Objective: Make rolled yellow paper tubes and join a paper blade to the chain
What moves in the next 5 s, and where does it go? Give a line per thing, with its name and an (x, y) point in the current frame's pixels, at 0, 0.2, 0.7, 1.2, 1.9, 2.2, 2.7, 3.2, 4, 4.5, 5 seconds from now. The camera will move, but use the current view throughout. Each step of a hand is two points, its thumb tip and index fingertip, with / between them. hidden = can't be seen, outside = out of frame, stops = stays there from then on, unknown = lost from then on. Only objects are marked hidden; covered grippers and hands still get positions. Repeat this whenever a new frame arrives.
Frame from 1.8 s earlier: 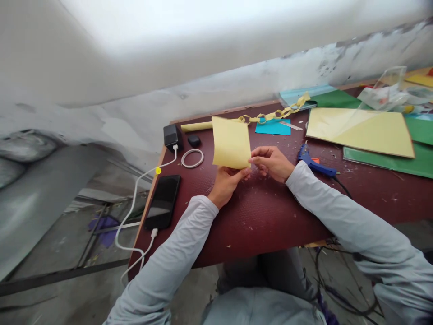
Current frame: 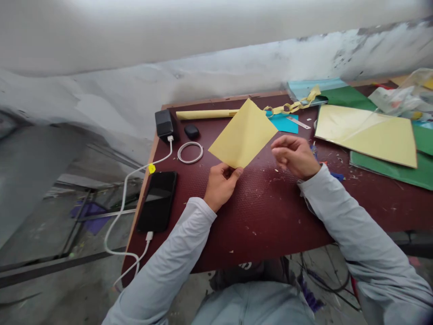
yellow paper sheet: (244, 135) (238, 150) (260, 142) (262, 145) (251, 137) (268, 147) (249, 137) (270, 154) (247, 138) (243, 144) (254, 135)
left hand: (245, 169)/(243, 172) (256, 174)/(255, 172) (257, 175)/(253, 176) (250, 176)/(248, 173) (243, 170)/(241, 170) (249, 175)/(248, 172) (237, 164)/(235, 166) (250, 172)/(248, 171) (246, 168)/(241, 171) (252, 169)/(245, 175) (253, 173)/(246, 173)
right hand: (275, 151)/(276, 148) (258, 174)/(258, 168) (257, 178)/(255, 170) (256, 174)/(264, 168) (265, 165)/(269, 156) (254, 175)/(261, 175) (272, 154)/(283, 150) (253, 177)/(261, 174) (266, 161)/(275, 157) (256, 169)/(256, 168) (266, 158)/(272, 156)

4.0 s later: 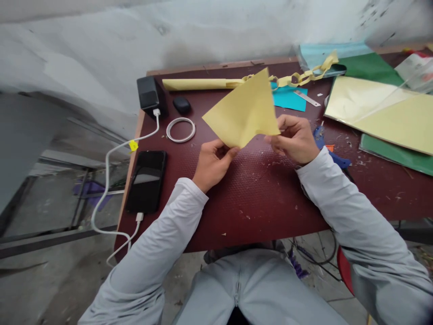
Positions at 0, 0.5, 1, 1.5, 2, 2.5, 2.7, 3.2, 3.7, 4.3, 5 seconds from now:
yellow paper sheet: (245, 112) (240, 120) (253, 108) (242, 115) (250, 136) (255, 132) (253, 133) (251, 135) (252, 137) (251, 118) (245, 145)
left hand: (243, 148)/(237, 152) (248, 150)/(241, 157) (250, 154)/(242, 155) (242, 152)/(238, 151) (248, 166)/(247, 145) (237, 145)/(238, 144) (234, 142)/(231, 151) (232, 141)/(231, 143) (231, 141)/(233, 138) (217, 128)/(218, 137) (210, 126)/(213, 127)
right hand: (265, 141)/(276, 137) (254, 151)/(254, 149) (265, 138)/(273, 136) (303, 97)/(305, 108) (267, 127)/(267, 119) (274, 124)/(280, 123) (273, 124)/(278, 125) (273, 122)/(277, 114) (276, 119)/(279, 112) (287, 109)/(294, 114) (268, 132)/(268, 128)

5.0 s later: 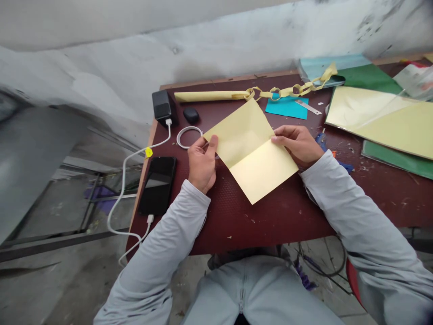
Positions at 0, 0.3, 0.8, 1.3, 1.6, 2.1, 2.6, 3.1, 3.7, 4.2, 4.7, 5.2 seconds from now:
yellow paper sheet: (250, 152) (254, 140) (250, 144) (255, 151) (254, 150) (253, 144) (257, 155) (257, 148) (254, 161) (252, 165) (251, 153) (255, 142)
left hand: (218, 134)/(220, 135) (241, 151)/(237, 142) (239, 151)/(239, 148) (238, 151)/(240, 148) (238, 151)/(239, 143) (233, 152)/(236, 147) (233, 147)/(231, 141) (232, 145)/(229, 146) (251, 154)/(251, 153) (250, 157)/(252, 155) (230, 144)/(229, 143) (240, 151)/(241, 146)
right hand: (272, 139)/(272, 136) (275, 135)/(279, 132) (272, 137)/(274, 139) (271, 142)/(266, 139) (271, 144)/(268, 136) (274, 139)/(275, 135) (278, 129)/(276, 123) (274, 134)/(278, 119) (257, 152)/(253, 152) (257, 152)/(257, 153) (279, 134)/(279, 137) (269, 144)/(269, 139)

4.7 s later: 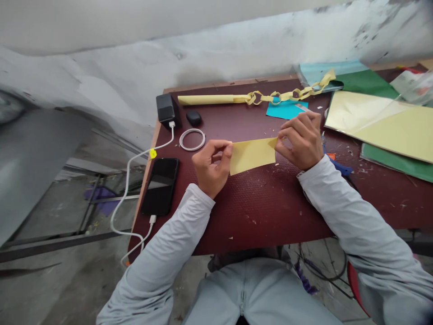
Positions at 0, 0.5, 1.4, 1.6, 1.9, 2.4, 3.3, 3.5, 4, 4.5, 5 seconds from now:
yellow paper sheet: (252, 155) (257, 144) (248, 146) (244, 137) (241, 149) (242, 150) (258, 162) (260, 169) (254, 179) (250, 189) (250, 186)
left hand: (232, 146)/(231, 146) (242, 153)/(243, 149) (231, 143)/(227, 143) (211, 133)/(209, 136) (222, 141)/(215, 138) (227, 145)/(223, 143) (240, 149)/(239, 149) (241, 151)/(240, 152) (242, 159)/(240, 163) (245, 161)/(243, 165) (245, 157)/(244, 156)
right hand: (279, 137)/(279, 140) (269, 146)/(270, 141) (275, 140)/(276, 141) (283, 133)/(285, 135) (266, 149)/(263, 138) (256, 165)/(247, 158) (274, 144)/(286, 152) (278, 139)/(281, 144) (281, 150)/(275, 130) (253, 162)/(255, 162) (254, 160)/(252, 158)

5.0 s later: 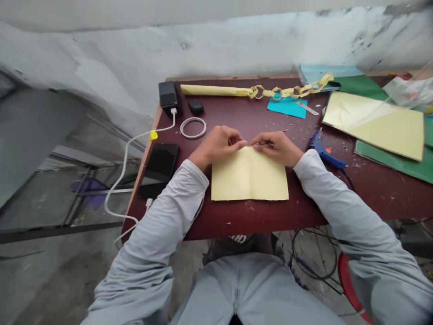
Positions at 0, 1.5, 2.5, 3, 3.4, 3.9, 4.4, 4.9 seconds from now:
yellow paper sheet: (250, 174) (252, 176) (257, 168) (255, 147) (251, 137) (253, 136) (227, 123) (228, 121)
left hand: (246, 144)/(244, 145) (250, 142)/(250, 148) (250, 145)/(241, 149) (234, 126)/(230, 119) (231, 125)/(227, 125) (227, 118)/(227, 123) (215, 113)/(217, 118) (235, 130)/(224, 119)
right hand: (255, 148)/(253, 147) (251, 146)/(257, 150) (260, 139)/(267, 144) (273, 131)/(275, 116) (275, 126)/(275, 116) (273, 124)/(272, 122) (282, 116)/(282, 113) (269, 137)/(269, 120)

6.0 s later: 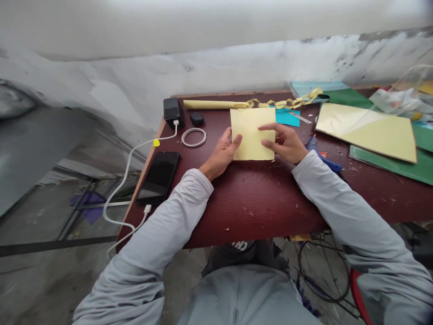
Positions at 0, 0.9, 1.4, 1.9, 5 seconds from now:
yellow paper sheet: (252, 134) (251, 133) (251, 136) (252, 135) (247, 68)
left hand: (243, 135)/(244, 130) (244, 137)/(241, 126) (245, 137)/(243, 129) (248, 139)/(245, 130) (216, 116)/(213, 111)

